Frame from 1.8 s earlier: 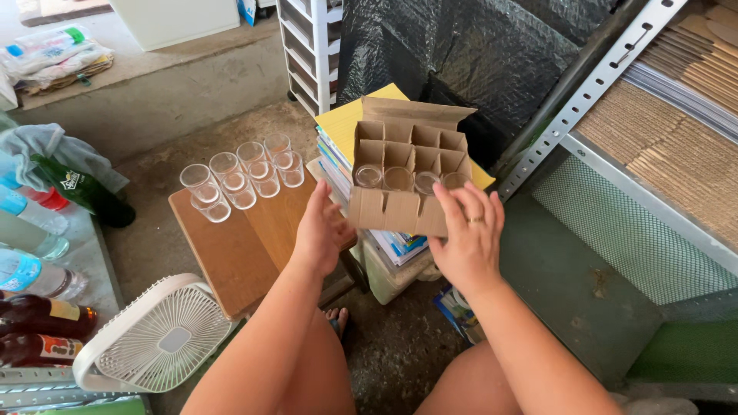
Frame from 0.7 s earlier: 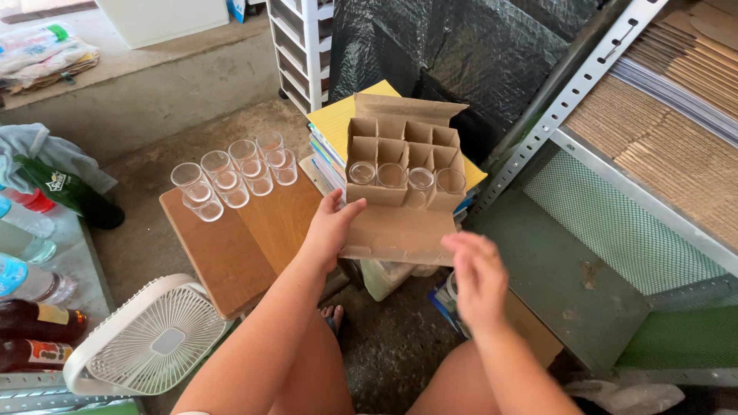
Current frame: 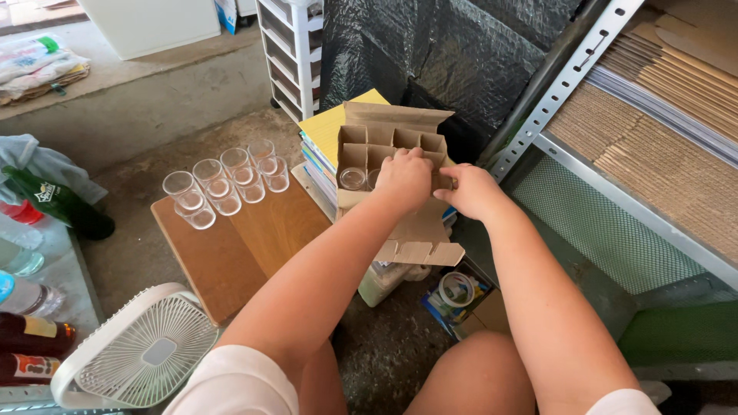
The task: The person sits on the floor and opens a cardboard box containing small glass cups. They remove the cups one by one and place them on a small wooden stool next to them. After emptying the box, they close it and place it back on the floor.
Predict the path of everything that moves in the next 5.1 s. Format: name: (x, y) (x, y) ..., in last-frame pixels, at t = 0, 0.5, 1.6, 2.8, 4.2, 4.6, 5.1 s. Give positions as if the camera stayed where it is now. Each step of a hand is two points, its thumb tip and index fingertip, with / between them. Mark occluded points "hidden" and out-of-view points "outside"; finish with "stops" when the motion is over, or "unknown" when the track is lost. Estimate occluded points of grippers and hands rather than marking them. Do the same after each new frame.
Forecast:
small clear glass cup: (442, 180) (439, 181) (404, 125) (277, 202) (283, 193) stops
left hand: (422, 182)/(425, 175) (431, 192)/(423, 178) (405, 132)/(392, 109) (268, 210)/(256, 195) (353, 163)/(353, 147) (406, 202)/(402, 181) (403, 202)/(400, 184)
right hand: (437, 192)/(442, 170) (439, 193)/(441, 170) (407, 142)/(427, 97) (270, 213)/(291, 192) (357, 183)/(357, 144) (409, 204)/(411, 170) (408, 203)/(412, 173)

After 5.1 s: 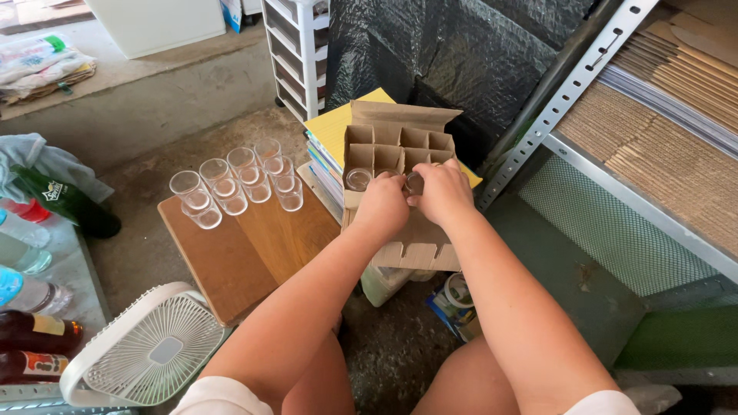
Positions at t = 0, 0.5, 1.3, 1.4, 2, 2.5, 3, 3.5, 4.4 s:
small clear glass cup: (413, 184) (417, 149) (237, 187) (242, 196) (257, 207) stops
left hand: (407, 201)/(404, 183) (403, 147)/(394, 141) (252, 193)/(213, 172) (254, 203)/(216, 182) (265, 220)/(237, 209) (266, 218)/(241, 209) (263, 239)/(235, 225) (349, 172)/(349, 158) (363, 204)/(362, 183)
right hand: (412, 202)/(416, 173) (409, 165)/(432, 131) (239, 206)/(256, 189) (244, 212)/(259, 199) (261, 235)/(273, 212) (261, 238)/(272, 207) (262, 254)/(257, 222) (356, 179)/(349, 154) (366, 193)/(392, 173)

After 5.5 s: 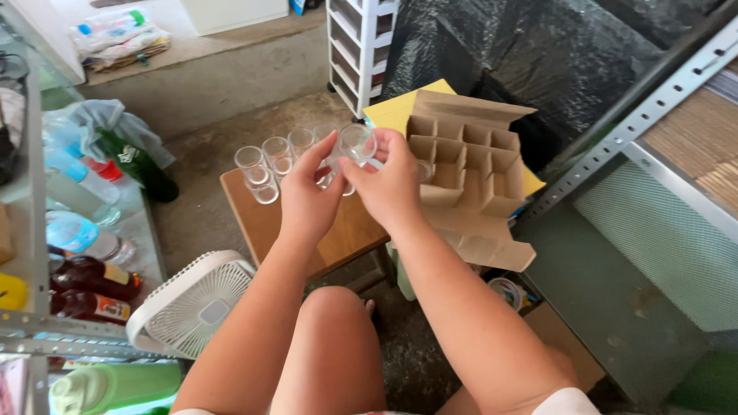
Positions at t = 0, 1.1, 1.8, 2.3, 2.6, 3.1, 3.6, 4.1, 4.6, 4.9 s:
small clear glass cup: (355, 145) (289, 199) stops
small clear glass cup: (423, 171) (423, 171) (423, 171) (420, 170) (418, 169) (413, 169) (432, 150) (364, 144) (264, 214) (259, 218)
left hand: (344, 166)/(332, 134) (288, 213)/(272, 199) (281, 214)/(262, 205) (390, 167)/(383, 149) (413, 173)/(414, 157) (408, 180)/(413, 167) (423, 170)/(410, 150) (346, 149)/(360, 151) (272, 226)/(243, 200) (269, 232)/(241, 209)
right hand: (341, 162)/(374, 136) (287, 221)/(305, 194) (292, 225)/(305, 204) (385, 157)/(379, 147) (418, 170)/(425, 154) (424, 171)/(426, 167) (427, 157)/(443, 138) (366, 164)/(393, 142) (269, 234)/(282, 212) (265, 245)/(272, 216)

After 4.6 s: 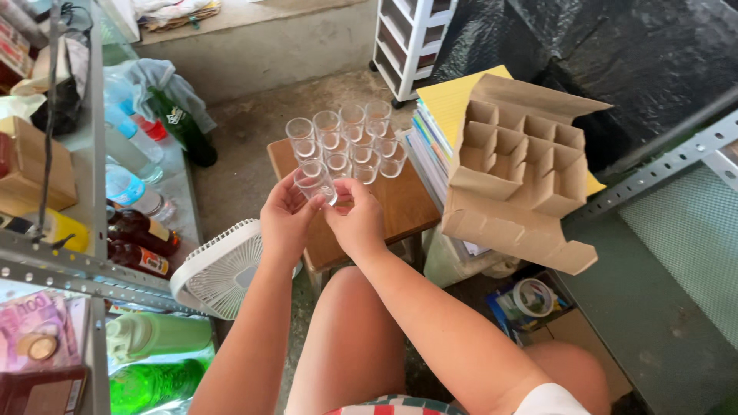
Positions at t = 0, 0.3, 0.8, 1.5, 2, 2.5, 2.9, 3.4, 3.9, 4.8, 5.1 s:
cardboard box with dividers: (519, 167) (519, 167) (519, 167) (519, 167) (519, 167) (523, 150) (519, 151) (515, 152) (518, 152) (507, 164) (501, 165)
left hand: (326, 197)/(299, 169) (318, 204)/(292, 178) (319, 197)/(294, 175) (352, 199)/(328, 168) (430, 243)/(443, 171) (501, 200)/(506, 125) (526, 172)/(501, 153) (506, 149)/(483, 111) (516, 125)/(480, 77) (485, 163)/(487, 149) (477, 156)/(473, 150)
right hand: (320, 205)/(335, 184) (313, 215)/(322, 188) (315, 212)/(326, 180) (389, 208)/(383, 175) (572, 296)/(606, 232) (590, 208)/(607, 185) (579, 175)/(583, 167) (567, 167)/(598, 145) (574, 158)/(597, 133) (591, 171)/(586, 154) (579, 166)/(574, 167)

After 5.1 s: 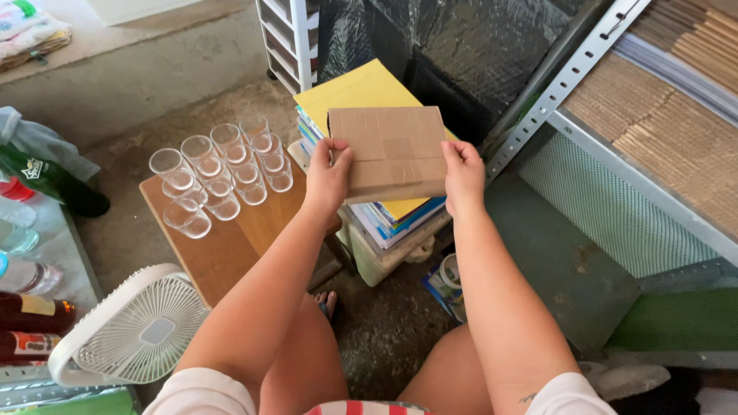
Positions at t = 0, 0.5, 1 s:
cardboard box with dividers: (389, 153) (469, 202) (593, 309)
left hand: (347, 152)/(344, 146) (424, 217)/(426, 201) (517, 271)/(520, 248)
right hand: (446, 143)/(443, 145) (524, 210)/(528, 195) (655, 354)/(659, 347)

